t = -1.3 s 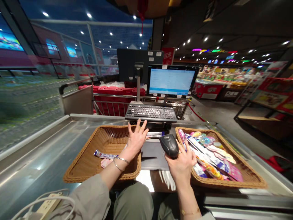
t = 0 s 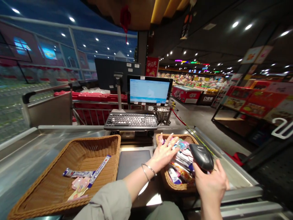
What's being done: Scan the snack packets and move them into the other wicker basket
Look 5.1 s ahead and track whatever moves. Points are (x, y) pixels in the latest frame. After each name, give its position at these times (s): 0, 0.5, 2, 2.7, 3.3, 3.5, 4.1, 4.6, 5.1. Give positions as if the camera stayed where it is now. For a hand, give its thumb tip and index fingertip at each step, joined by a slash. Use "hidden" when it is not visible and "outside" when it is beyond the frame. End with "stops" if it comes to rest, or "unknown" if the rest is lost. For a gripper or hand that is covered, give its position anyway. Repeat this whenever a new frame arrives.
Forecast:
black handheld barcode scanner: (201, 157) (197, 156) (136, 149) (136, 152) stops
blue and white snack stick packet: (100, 170) (100, 170) (100, 170) (105, 166) (101, 166) (102, 165) (103, 169) (103, 165) (103, 166)
left hand: (175, 152)/(179, 148) (173, 153)/(176, 143) (102, 163)/(103, 155) (104, 169)/(104, 169) (98, 161)/(102, 157) (102, 163)/(109, 162) (102, 164)/(100, 168) (102, 171)/(103, 162) (100, 169)/(99, 166)
right hand: (195, 161)/(201, 162) (191, 161)/(196, 162) (134, 155)/(138, 150) (134, 158)/(137, 153) stops

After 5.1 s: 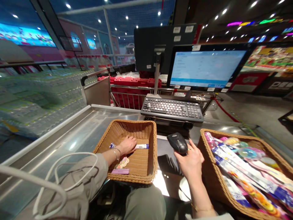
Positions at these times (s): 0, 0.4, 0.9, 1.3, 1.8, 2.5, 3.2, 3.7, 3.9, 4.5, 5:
black handheld barcode scanner: (177, 144) (177, 143) (179, 145) (181, 146) (180, 147) (182, 149) (180, 149) (186, 150) (195, 152) (255, 171) outside
blue and white snack stick packet: (139, 147) (139, 145) (136, 136) (141, 129) (144, 124) (167, 128) (168, 129) (169, 129) (175, 129) (211, 139) (243, 154)
left hand: (136, 149)/(135, 146) (135, 142)/(135, 143) (131, 135)/(135, 134) (134, 129)/(140, 127) (138, 124)/(141, 122) (159, 129)/(161, 126) (160, 130)/(162, 126) (161, 130)/(164, 127) (166, 130)/(168, 126) (198, 137)/(200, 133) (227, 152)/(229, 149)
right hand: (176, 151)/(178, 146) (176, 151)/(178, 147) (177, 152)/(179, 147) (180, 154)/(182, 148) (181, 155)/(182, 148) (182, 156)/(184, 151) (180, 157)/(181, 152) (187, 158)/(188, 151) (196, 161)/(199, 152) (247, 176)/(256, 172) outside

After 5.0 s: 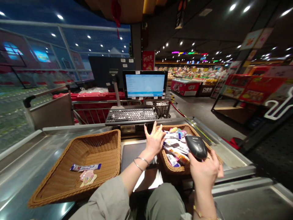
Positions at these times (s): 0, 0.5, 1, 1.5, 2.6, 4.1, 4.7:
black handheld barcode scanner: (196, 147) (217, 153) (205, 149) (169, 139) (136, 143) stops
blue and white snack stick packet: (171, 136) (186, 138) (182, 142) hidden hidden hidden hidden
pink and yellow snack packet: (88, 182) (88, 182) (88, 182) (88, 182) hidden (106, 159) (109, 166)
left hand: (165, 138)/(166, 135) (179, 142)/(182, 136) (171, 143)/(172, 133) (141, 142)/(143, 135) (95, 162)/(99, 155) (104, 159)/(104, 159) (108, 173)/(108, 165)
right hand: (190, 151)/(196, 152) (208, 156)/(213, 161) (198, 152)/(202, 155) (165, 145)/(169, 143) (135, 149)/(138, 145) (136, 151)/(139, 145) (136, 151)/(140, 146)

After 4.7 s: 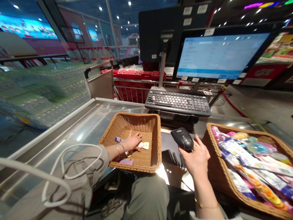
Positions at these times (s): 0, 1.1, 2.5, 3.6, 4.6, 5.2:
black handheld barcode scanner: (182, 139) (181, 139) (183, 139) (182, 141) (206, 145) (262, 161)
pink and yellow snack packet: (143, 145) (145, 129) (171, 121) (171, 122) (185, 123) (223, 131)
left hand: (141, 151)/(141, 143) (141, 129)/(142, 126) (165, 124)/(166, 118) (165, 123)/(166, 117) (176, 125)/(177, 119) (206, 132)/(204, 125)
right hand: (181, 146)/(183, 140) (180, 147)/(183, 140) (180, 146)/(184, 144) (180, 148)/(182, 144) (203, 151)/(209, 146) (249, 163)/(260, 163)

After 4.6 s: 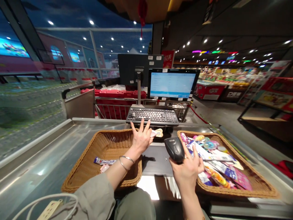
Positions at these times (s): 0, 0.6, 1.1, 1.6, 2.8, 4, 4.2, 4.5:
black handheld barcode scanner: (174, 149) (207, 153) (235, 161) (276, 180) (201, 149) (158, 144) stops
pink and yellow snack packet: (156, 133) (179, 135) (197, 143) (221, 152) hidden hidden hidden hidden
left hand: (153, 136)/(153, 131) (175, 138)/(173, 133) (193, 145)/(191, 138) (219, 156)/(214, 149) (179, 154)/(177, 131) (115, 161)/(122, 150) (112, 164)/(118, 160) (111, 169)/(116, 168)
right hand: (173, 154)/(177, 149) (200, 156)/(208, 155) (225, 164)/(232, 167) (256, 177)/(269, 181) (195, 153)/(201, 152) (155, 148)/(159, 145) stops

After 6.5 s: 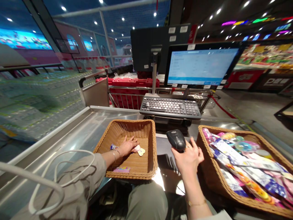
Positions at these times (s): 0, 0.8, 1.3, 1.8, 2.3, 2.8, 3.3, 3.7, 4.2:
pink and yellow snack packet: (139, 150) (140, 149) (141, 141) (141, 131) (149, 126) (159, 127) (163, 127) (164, 127) (167, 127)
left hand: (137, 152)/(139, 144) (138, 150)/(138, 146) (137, 138)/(141, 135) (138, 131)/(139, 127) (145, 127)/(145, 122) (155, 129)/(155, 123) (158, 129)/(158, 123) (159, 129)/(159, 123) (161, 129)/(162, 122)

